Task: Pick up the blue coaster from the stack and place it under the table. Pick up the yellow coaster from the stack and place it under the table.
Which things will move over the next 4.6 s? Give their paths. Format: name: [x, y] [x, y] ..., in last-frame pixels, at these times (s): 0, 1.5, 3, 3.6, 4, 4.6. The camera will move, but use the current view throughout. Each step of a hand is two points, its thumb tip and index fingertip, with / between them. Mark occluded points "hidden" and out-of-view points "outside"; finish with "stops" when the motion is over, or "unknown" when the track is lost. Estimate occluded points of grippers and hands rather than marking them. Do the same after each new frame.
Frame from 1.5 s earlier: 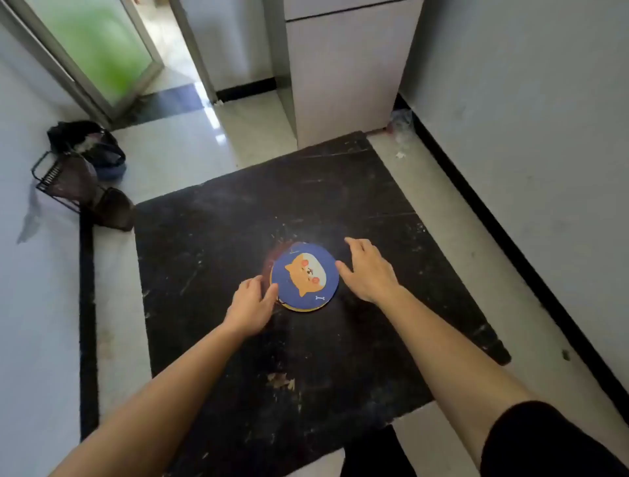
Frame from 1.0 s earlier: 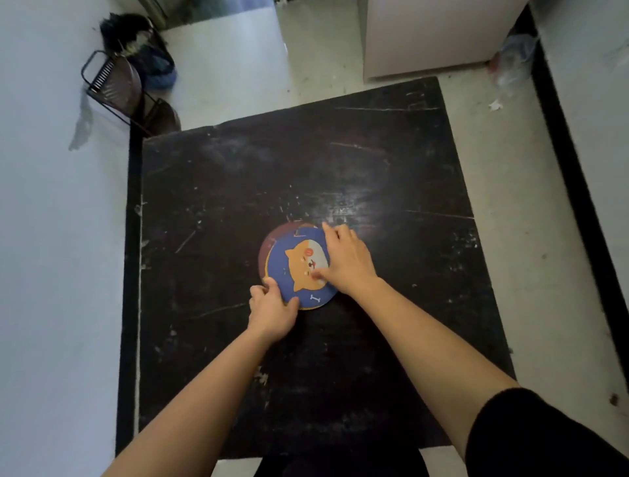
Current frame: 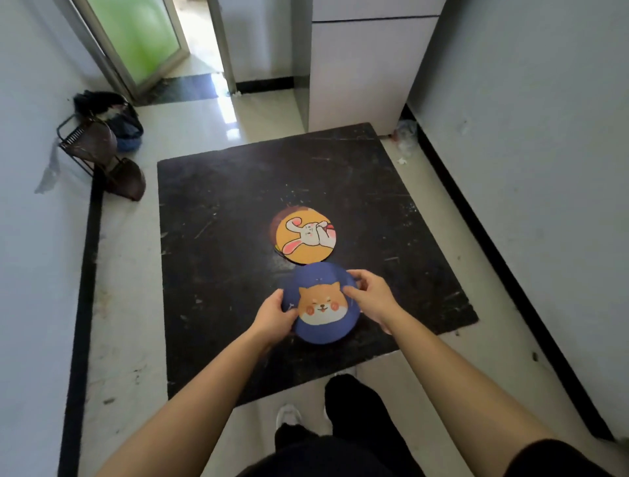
blue dog coaster: [320, 303] [332, 325] stops
left hand: [300, 308]/[298, 298] [299, 300]/[280, 286] [527, 102]/[497, 82] [410, 61]/[379, 53] [361, 128]/[335, 140] [319, 236]/[303, 263]
right hand: [344, 289]/[345, 275] [365, 291]/[375, 267] [585, 95]/[596, 57] [430, 40]/[420, 4] [351, 83]/[326, 61] [315, 194]/[299, 201]

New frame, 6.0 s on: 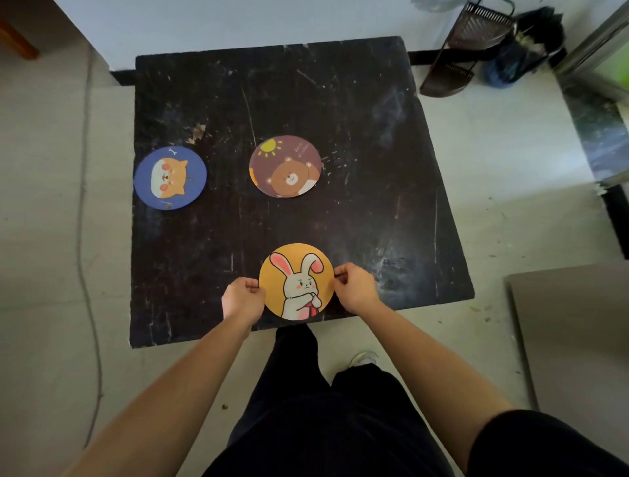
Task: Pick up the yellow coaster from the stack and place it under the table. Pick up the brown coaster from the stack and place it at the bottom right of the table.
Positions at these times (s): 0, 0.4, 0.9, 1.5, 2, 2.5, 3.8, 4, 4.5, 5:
brown coaster with bear and sun: [285, 166] [285, 166] [285, 166] [285, 166] [281, 155] [381, 146] [428, 119] [410, 137] [401, 159] [405, 159]
left hand: [260, 289]/[257, 284] [258, 290]/[257, 286] [271, 220]/[251, 203] [277, 177]/[258, 162] [272, 176]/[257, 165] [352, 157]/[345, 147] [416, 140]/[409, 138] [405, 159]/[395, 160] [410, 189]/[393, 200] [418, 185]/[394, 194]
right hand: [336, 280]/[334, 276] [335, 281]/[337, 279] [361, 215]/[375, 196] [324, 176]/[338, 158] [313, 158]/[311, 156] [412, 154]/[410, 149] [450, 97]/[442, 100] [425, 112]/[418, 115] [411, 132]/[389, 126] [420, 131]/[394, 129]

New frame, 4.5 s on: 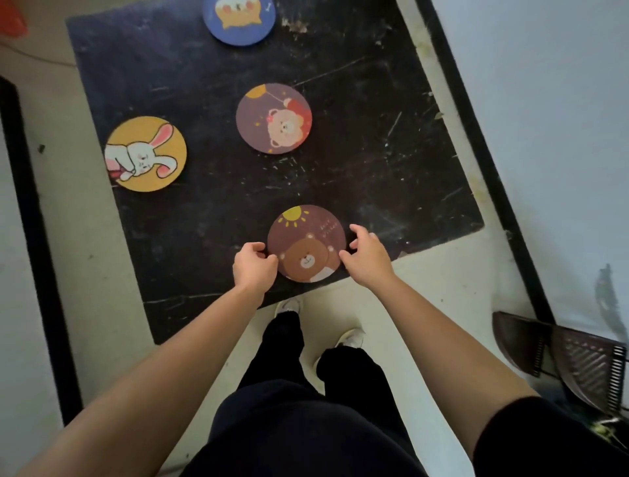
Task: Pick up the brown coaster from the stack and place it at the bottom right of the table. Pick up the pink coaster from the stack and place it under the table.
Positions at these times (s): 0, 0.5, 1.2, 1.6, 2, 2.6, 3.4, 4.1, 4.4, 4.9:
pink coaster with bear and balloon: [274, 118] [274, 118] [274, 118] [274, 118] [274, 118] [274, 118] [274, 118] [284, 119] [327, 102] [397, 95]
left hand: [270, 257]/[260, 244] [277, 266]/[268, 244] [285, 230]/[272, 208] [341, 27]/outside [510, 59]/[486, 3] outside [329, 55]/[296, 85] [293, 134]/[295, 167] [343, 127]/[342, 138] [409, 115]/[426, 113]
right hand: [340, 249]/[350, 225] [347, 261]/[349, 233] [355, 233]/[364, 210] [482, 52]/outside [591, 46]/outside outside outside [279, 83]/[275, 88] [314, 66]/[310, 71] [383, 64]/[375, 70]

